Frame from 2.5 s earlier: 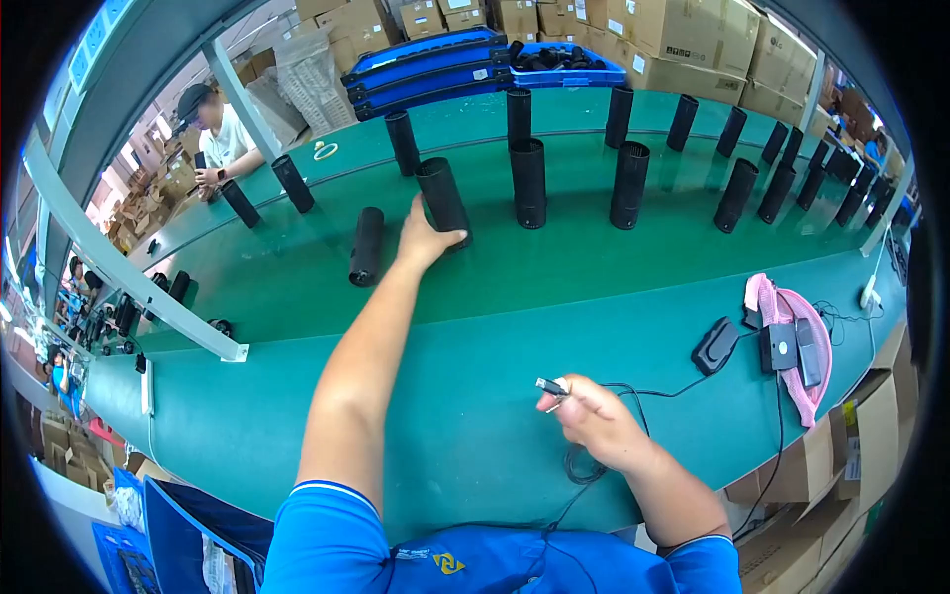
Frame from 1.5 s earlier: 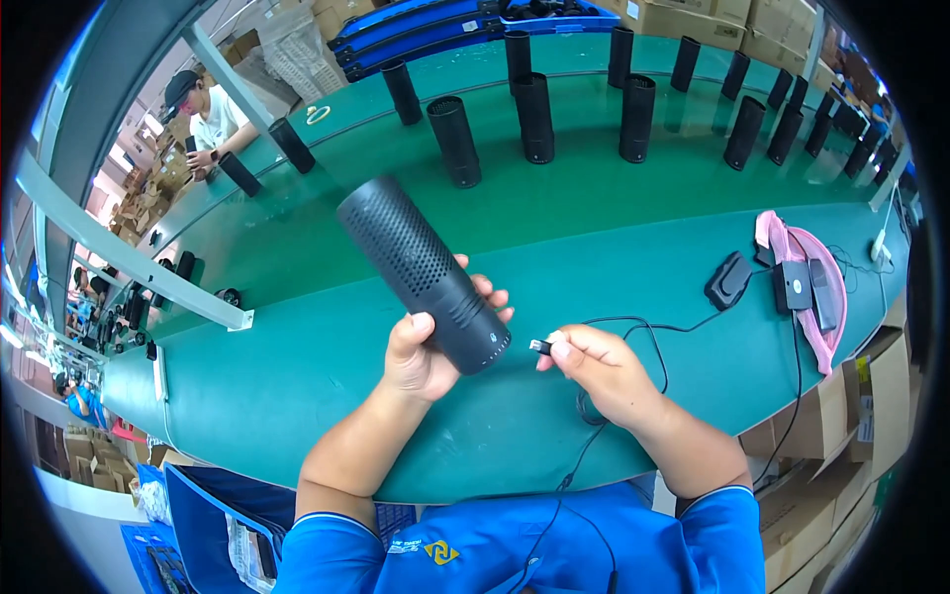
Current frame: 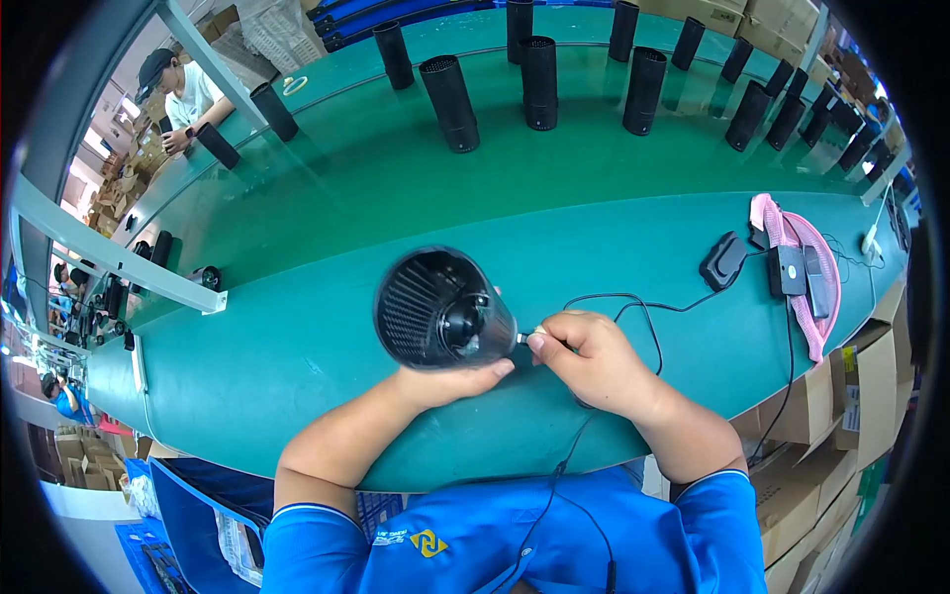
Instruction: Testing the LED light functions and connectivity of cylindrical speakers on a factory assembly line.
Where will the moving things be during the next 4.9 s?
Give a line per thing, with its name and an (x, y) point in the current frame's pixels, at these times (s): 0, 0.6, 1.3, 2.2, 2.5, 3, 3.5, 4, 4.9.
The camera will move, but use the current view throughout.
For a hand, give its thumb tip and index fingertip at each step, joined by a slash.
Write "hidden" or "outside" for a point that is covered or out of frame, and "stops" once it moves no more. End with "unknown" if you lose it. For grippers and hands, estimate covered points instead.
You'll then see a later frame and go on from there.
black cylindrical speaker: (445, 312) (430, 259) (428, 275) (454, 264) (453, 253) (534, 407) (538, 406) (539, 404) (529, 395)
black test cable with plugs: (531, 340) (525, 317) (517, 346) (535, 308) (528, 243) (508, 283) (505, 283) (503, 284) (496, 279)
left hand: (504, 365)/(477, 273) (464, 299)/(459, 262) (470, 332)/(452, 276) (444, 305)/(455, 238) (485, 320)/(453, 245) (519, 384)/(505, 337) (515, 386)/(503, 338) (515, 385)/(502, 337) (510, 378)/(494, 330)
right hand: (539, 343)/(546, 359) (536, 340)/(522, 295) (516, 359)/(526, 357) (536, 325)/(531, 312) (524, 336)/(526, 273) (509, 361)/(513, 307) (509, 355)/(512, 313) (509, 362)/(510, 312) (504, 353)/(505, 304)

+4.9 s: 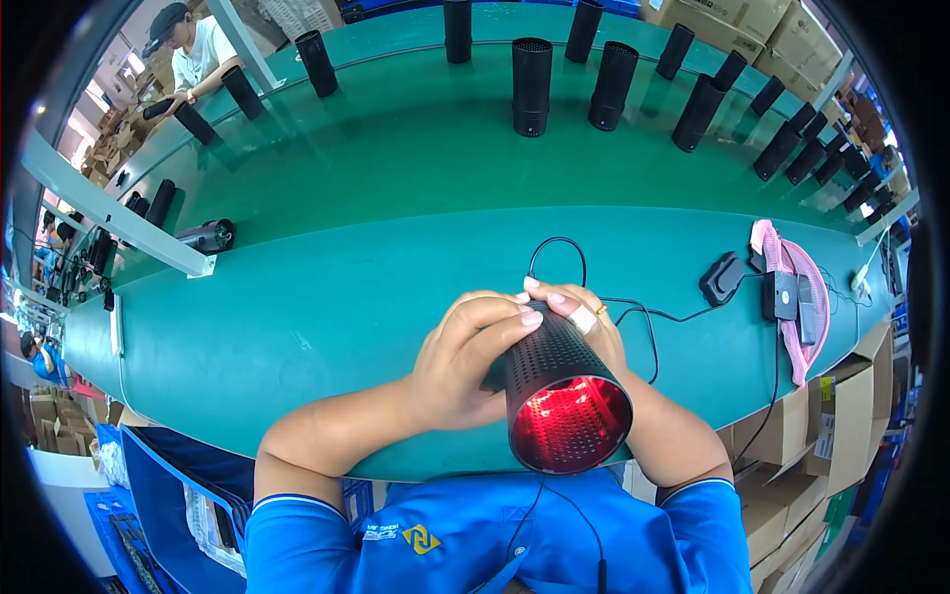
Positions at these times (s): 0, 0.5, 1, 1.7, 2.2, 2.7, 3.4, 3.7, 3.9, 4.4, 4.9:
black cylindrical speaker: (563, 386) (561, 386) (559, 387) (558, 385) (451, 318) (468, 369) (557, 400) (538, 299) (485, 277) (457, 283) (376, 87)
black test cable with plugs: (531, 270) (529, 270) (528, 271) (524, 279) (528, 277) (549, 300) (522, 279) (526, 324) (528, 350) (527, 354) (584, 293)
left hand: (536, 368)/(539, 319) (534, 370)/(537, 321) (532, 370)/(535, 320) (529, 372)/(532, 318) (523, 385)/(532, 333) (540, 401)/(533, 316) (517, 379)/(518, 342) (515, 393)/(501, 280) (510, 365)/(472, 241) (486, 347)/(450, 245) (414, 100)/(391, 86)
right hand: (527, 344)/(543, 295) (526, 345)/(541, 295) (525, 344)/(539, 295) (523, 337)/(534, 282) (537, 346)/(529, 318) (537, 349)/(524, 358) (577, 304)/(572, 279) (546, 326)/(543, 309) (540, 352)/(539, 342) (519, 362)/(526, 363) (580, 293)/(559, 286)

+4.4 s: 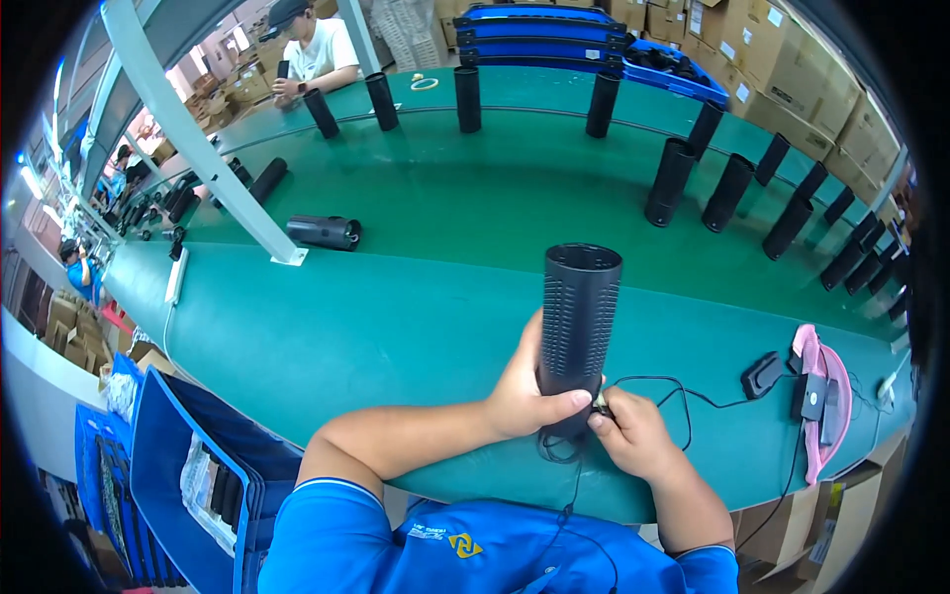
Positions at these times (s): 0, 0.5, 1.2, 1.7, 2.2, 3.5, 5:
black cylindrical speaker: (576, 339) (543, 148) (598, 184) stops
black cylindrical speaker: (324, 232) (324, 232) (324, 232) (359, 206) (544, 273) (518, 303) (516, 316)
black test cable with plugs: (601, 410) (661, 366) (643, 364) (622, 361) (599, 388) (569, 367) (558, 403)
left hand: (582, 395)/(566, 306) (546, 168)/(525, 147) (391, 175)/(354, 166) (375, 205)/(364, 208) (484, 303)/(538, 284) (530, 353)/(536, 316) (529, 385)/(539, 326)
right hand: (594, 415)/(598, 417) (657, 365)/(643, 357) (629, 368)/(616, 367) (633, 361)/(613, 367) (612, 386)/(592, 389) (591, 398)/(593, 359) (548, 415)/(560, 417)

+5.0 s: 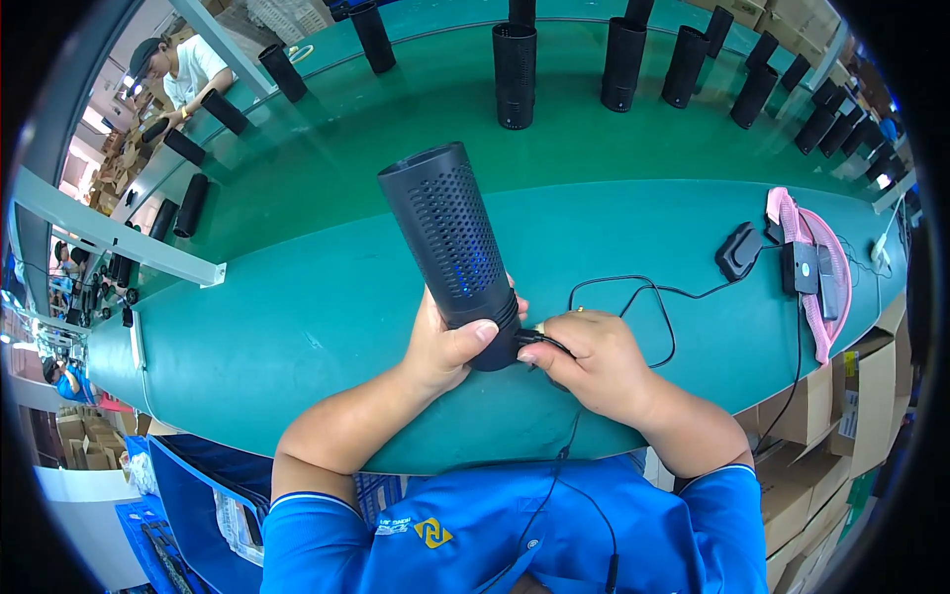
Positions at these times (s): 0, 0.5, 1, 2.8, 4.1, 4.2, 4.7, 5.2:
black cylindrical speaker: (453, 255) (456, 251) (455, 229) (553, 400) (485, 386) (455, 387) (495, 422) (388, 249)
black test cable with plugs: (534, 337) (536, 329) (527, 264) (519, 273) (488, 262) (507, 272) (529, 302) (489, 233)
left hand: (494, 329)/(487, 257) (488, 317)/(497, 249) (471, 273)/(462, 220) unknown
right hand: (527, 355)/(541, 352) (528, 346)/(543, 348) (562, 286)/(565, 259) (512, 353)/(520, 307) (521, 334)/(527, 273) (522, 343)/(519, 286) (527, 366)/(509, 356) (535, 325)/(524, 312)

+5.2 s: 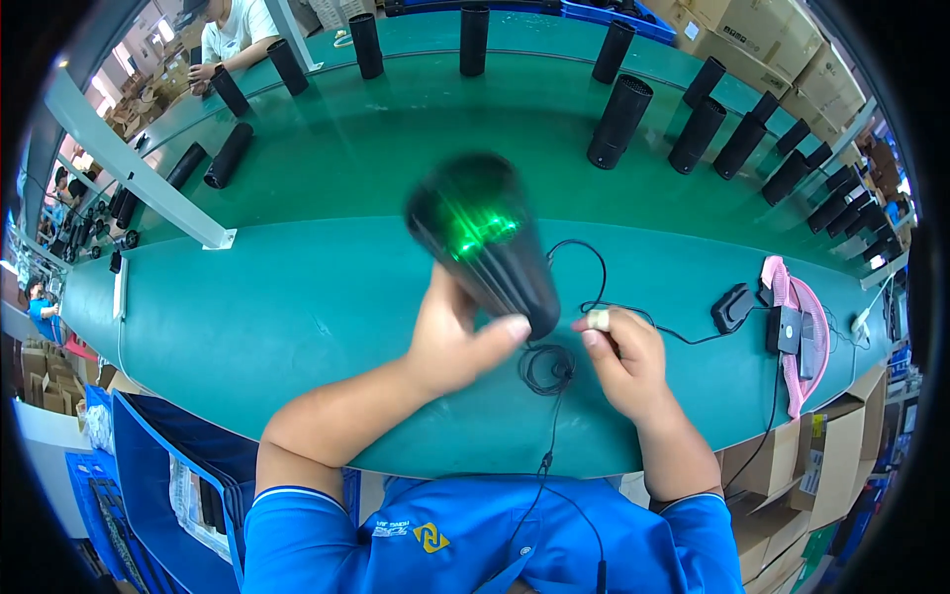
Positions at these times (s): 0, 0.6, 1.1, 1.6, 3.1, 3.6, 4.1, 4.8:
black cylindrical speaker: (484, 245) (543, 430) (544, 424) (539, 412) (538, 412) (528, 417) (473, 289) (491, 95)
black test cable with plugs: (555, 252) (581, 319) (590, 314) (590, 308) hidden (584, 320) (532, 360) (640, 275)
left hand: (539, 345)/(534, 264) (533, 408)/(575, 364) (527, 405)/(570, 358) (527, 397)/(563, 346) (523, 400)/(559, 343) (512, 405)/(553, 349) (487, 348)/(499, 254) (505, 125)/(475, 94)
right hand: (582, 341)/(574, 327) (573, 354)/(570, 341) (562, 364)/(558, 343) (559, 357)/(555, 337) unknown

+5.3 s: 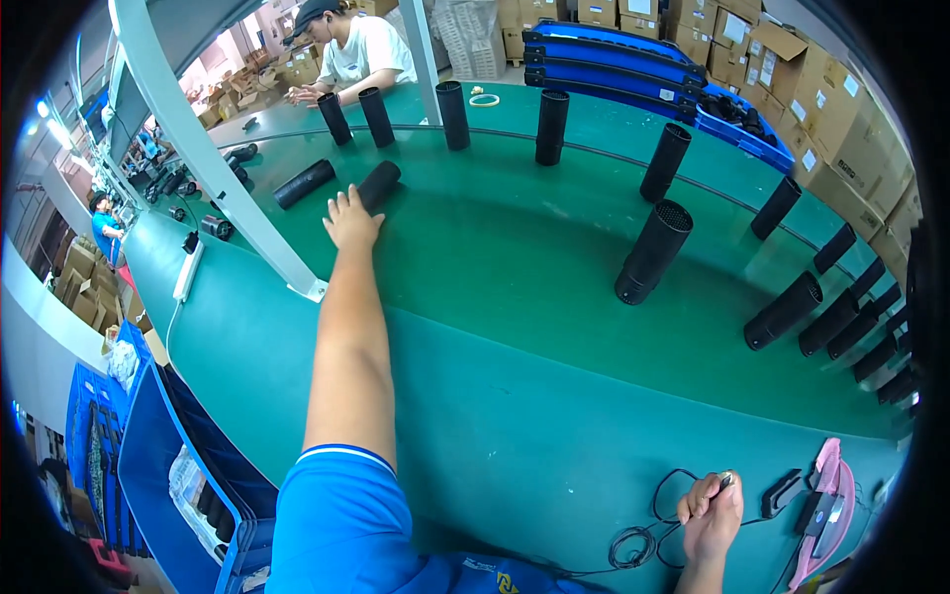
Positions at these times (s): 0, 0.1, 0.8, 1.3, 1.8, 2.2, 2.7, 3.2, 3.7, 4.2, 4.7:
black cylindrical speaker: (374, 187) (368, 188) (586, 493) (592, 511) (586, 592) (557, 511) (552, 507) (545, 505) (545, 502) (562, 518) (558, 493)
black test cable with plugs: (724, 481) (722, 481) (663, 518) (593, 548) (638, 525) (599, 531) (596, 541) (581, 542) (576, 541) (593, 532) (607, 483)
left hand: (376, 210)/(351, 178) (368, 222)/(345, 190) (521, 464)/(580, 432) (561, 518)/(590, 462) (565, 575)/(580, 525) (564, 540)/(571, 465) (561, 540)/(569, 481) (552, 543)/(564, 480) (550, 541)/(561, 478) (559, 532)/(584, 467) (561, 514)/(562, 447)
right hand: (734, 480)/(710, 491) (728, 477)/(706, 487) (677, 516)/(653, 521) (606, 549)/(590, 564) (601, 547)/(590, 559) (609, 544)/(593, 548) (603, 555)/(621, 511) (585, 553)/(592, 536) (569, 554)/(578, 561) (596, 542)/(600, 545) (615, 514)/(632, 488)

